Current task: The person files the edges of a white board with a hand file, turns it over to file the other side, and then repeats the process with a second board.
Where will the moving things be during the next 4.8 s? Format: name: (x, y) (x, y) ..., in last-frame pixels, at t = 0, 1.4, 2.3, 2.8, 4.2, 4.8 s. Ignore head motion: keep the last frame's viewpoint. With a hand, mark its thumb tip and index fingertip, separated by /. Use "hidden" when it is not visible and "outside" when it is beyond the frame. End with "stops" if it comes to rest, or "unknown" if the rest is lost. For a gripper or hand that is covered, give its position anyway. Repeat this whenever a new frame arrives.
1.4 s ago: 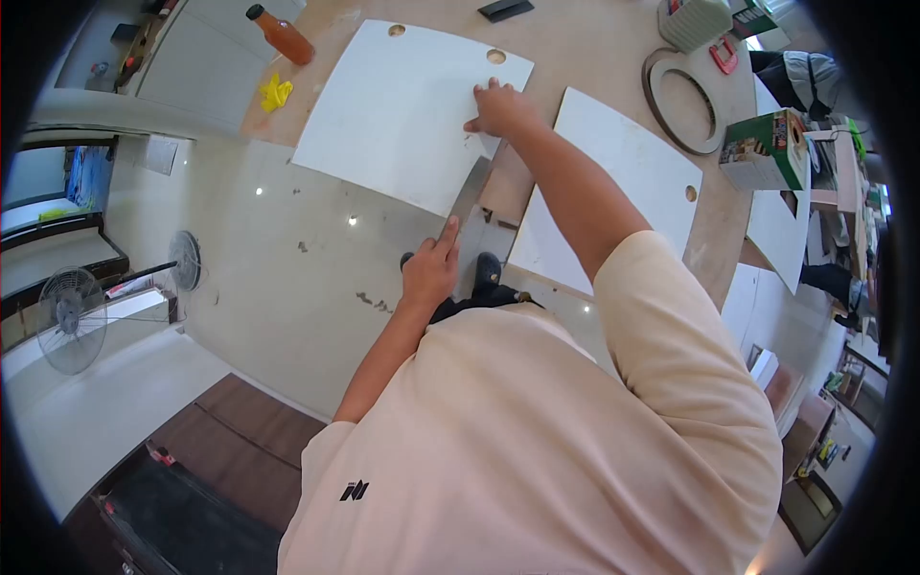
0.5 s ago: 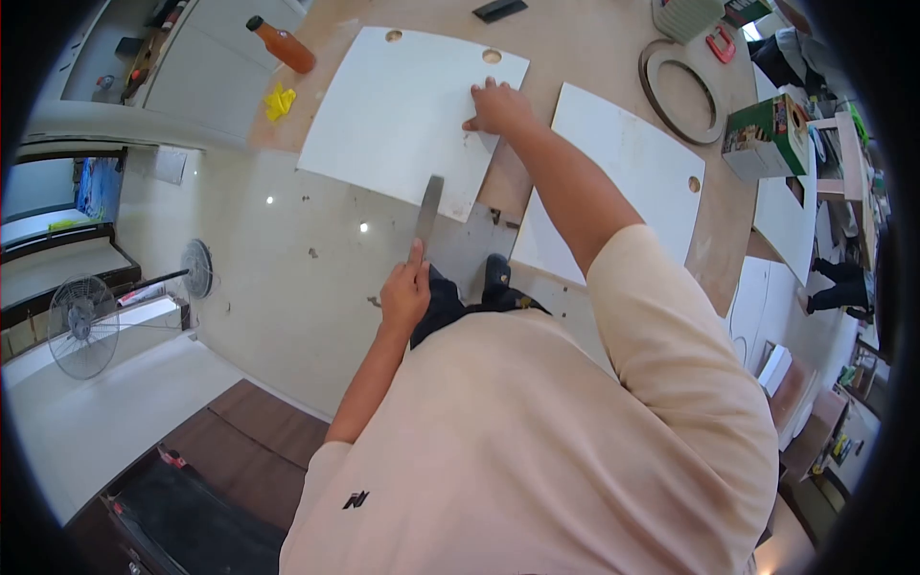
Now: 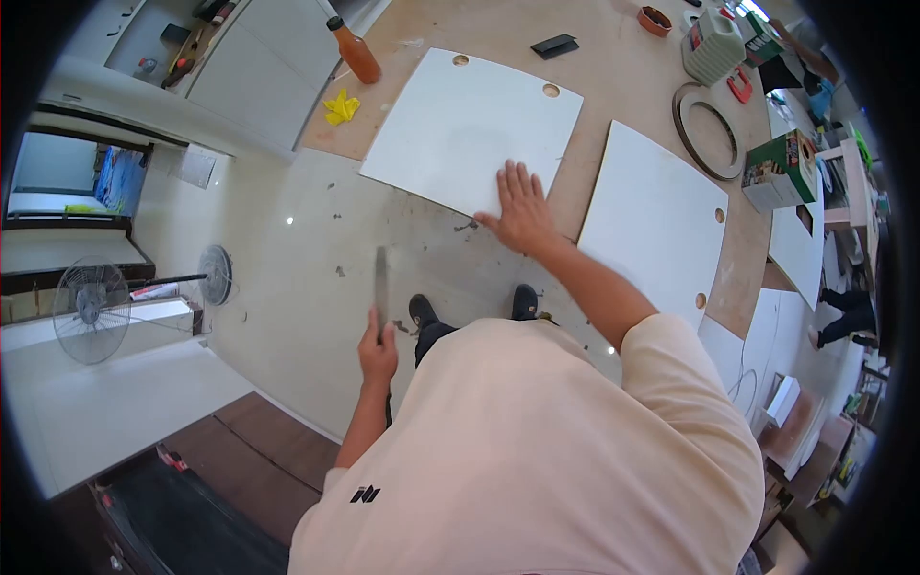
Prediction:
metal hand file with black and yellow handle: (381, 298) (325, 251) (301, 253) (348, 233) (374, 181) (397, 183)
left hand: (390, 325)/(373, 305) (321, 277)/(311, 254) (305, 277)/(300, 261) (360, 258)/(341, 243) (378, 201)/(367, 180) (390, 207)/(392, 183)
right hand: (481, 212)/(506, 169) (490, 228)/(494, 208) (371, 192)/(379, 152) (402, 147)/(411, 117) unknown

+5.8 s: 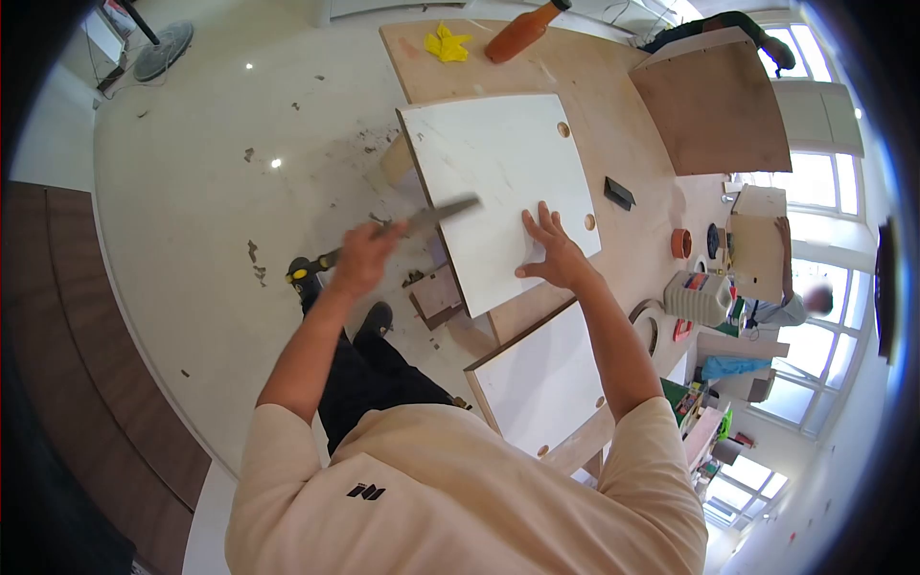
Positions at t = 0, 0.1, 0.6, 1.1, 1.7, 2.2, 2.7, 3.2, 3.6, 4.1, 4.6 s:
metal hand file with black and yellow handle: (408, 224) (401, 217) (470, 289) (445, 303) (480, 315) (438, 273) (402, 205) (377, 140) (370, 107) (238, 165) (210, 229)
left hand: (394, 246)/(412, 224) (390, 242)/(404, 217) (443, 300)/(465, 283) (428, 321)/(447, 300) (455, 318)/(480, 307) (412, 283)/(435, 266) (386, 228)/(404, 204) (368, 166)/(379, 133) (355, 130)/(369, 100) (235, 190)/(233, 163) (206, 250)/(205, 222)

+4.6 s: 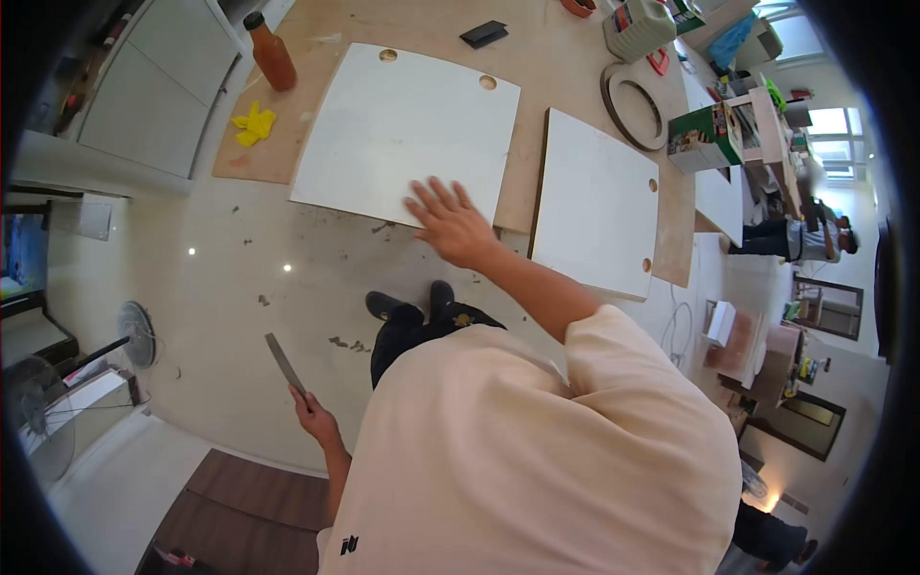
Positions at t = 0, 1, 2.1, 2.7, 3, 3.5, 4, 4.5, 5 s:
metal hand file with black and yellow handle: (295, 382) (223, 358) (240, 345) (242, 328) (221, 319) (199, 280) (207, 255) (216, 263) (250, 307)
left hand: (307, 394)/(287, 383) (231, 375)/(220, 360) (247, 363)/(234, 346) (248, 349)/(236, 332) (225, 340)/(216, 322) (198, 302)/(194, 282) (200, 278)/(200, 257) (211, 286)/(209, 266) (257, 326)/(248, 314)
right hand: (417, 234)/(409, 199) (390, 234)/(389, 209) (481, 247)/(470, 207) (426, 233)/(416, 191) (340, 212)/(334, 173) (294, 208)/(312, 157) (308, 201)/(320, 173) (470, 228)/(480, 207) (463, 226)/(467, 211)

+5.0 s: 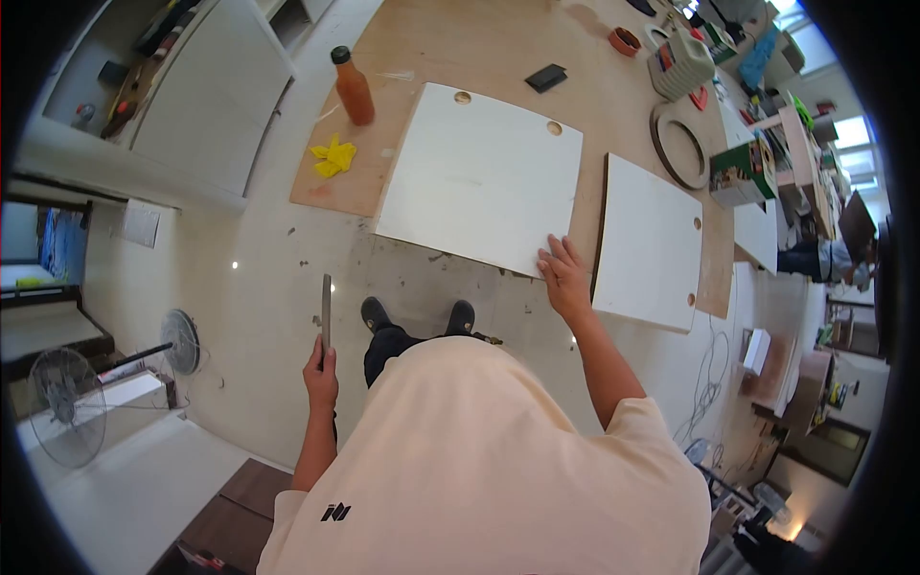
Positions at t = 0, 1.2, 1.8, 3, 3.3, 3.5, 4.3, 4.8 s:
metal hand file with black and yellow handle: (325, 331) (306, 296) (356, 308) (363, 281) (368, 266) (356, 299) (345, 345) (356, 341)
white board with two round holes: (484, 177) (473, 192) (446, 209) stops
left hand: (332, 350)/(321, 338) (305, 314)/(304, 295) (364, 331)/(353, 312) (369, 307)/(359, 284) (376, 295)/(369, 272) (363, 322)/(352, 301) (348, 364)/(343, 348) (360, 360)/(352, 340)
right hand: (537, 266)/(540, 253) (459, 260)/(454, 259) (398, 191)/(415, 156) (398, 191)/(413, 157) unknown

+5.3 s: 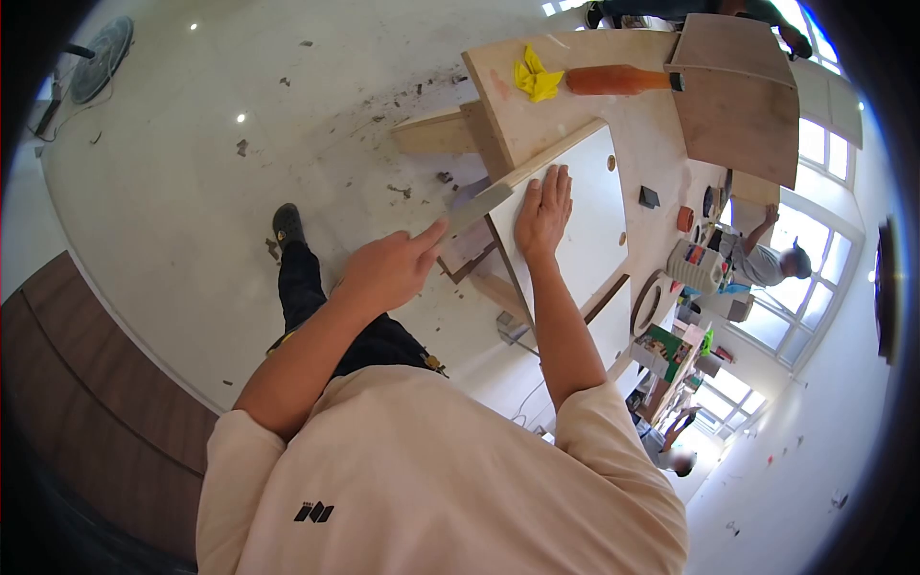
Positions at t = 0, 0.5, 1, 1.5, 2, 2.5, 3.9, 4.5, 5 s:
metal hand file with black and yellow handle: (450, 224) (429, 227) (427, 223) (432, 220) (445, 211) (455, 200) (455, 212) (456, 206) (446, 214)
left hand: (433, 254)/(443, 224) (410, 250)/(416, 228) (410, 244)/(416, 225) (415, 244)/(424, 223) (430, 239)/(439, 216) (440, 223)/(447, 202) (439, 241)/(443, 214) (443, 224)/(441, 207) (428, 238)/(430, 215)

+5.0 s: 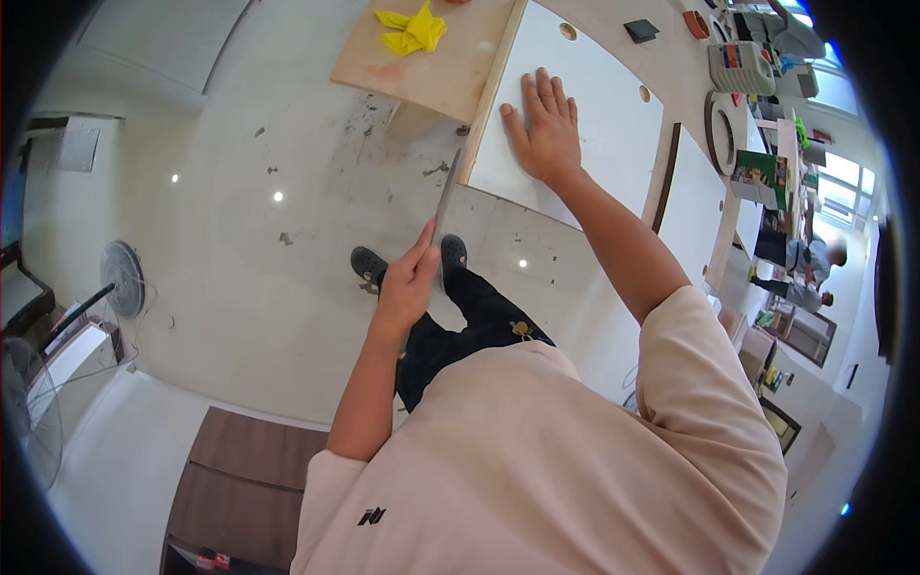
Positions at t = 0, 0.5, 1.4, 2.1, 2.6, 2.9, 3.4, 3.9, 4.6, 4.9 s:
metal hand file with black and yellow handle: (438, 216) (359, 291) (371, 311) (400, 331) (414, 341) (363, 312) (345, 227) (413, 142) (402, 53) (352, 75)
left hand: (435, 251)/(428, 224) (364, 314)/(359, 296) (379, 334)/(371, 315) (410, 358)/(394, 336) (424, 369)/(404, 341) (372, 346)/(357, 315) (344, 269)/(329, 232) (411, 180)/(397, 145) (379, 73)/(391, 52) (334, 102)/(344, 75)
right hand: (506, 111)/(530, 77) (456, 174)/(505, 103) (458, 182)/(498, 104) (469, 174)/(498, 117) (522, 211)/(533, 167) (595, 237)/(619, 214) (603, 234)/(622, 247) (584, 217)/(572, 208) (474, 180)/(461, 180) (489, 189)/(475, 185)

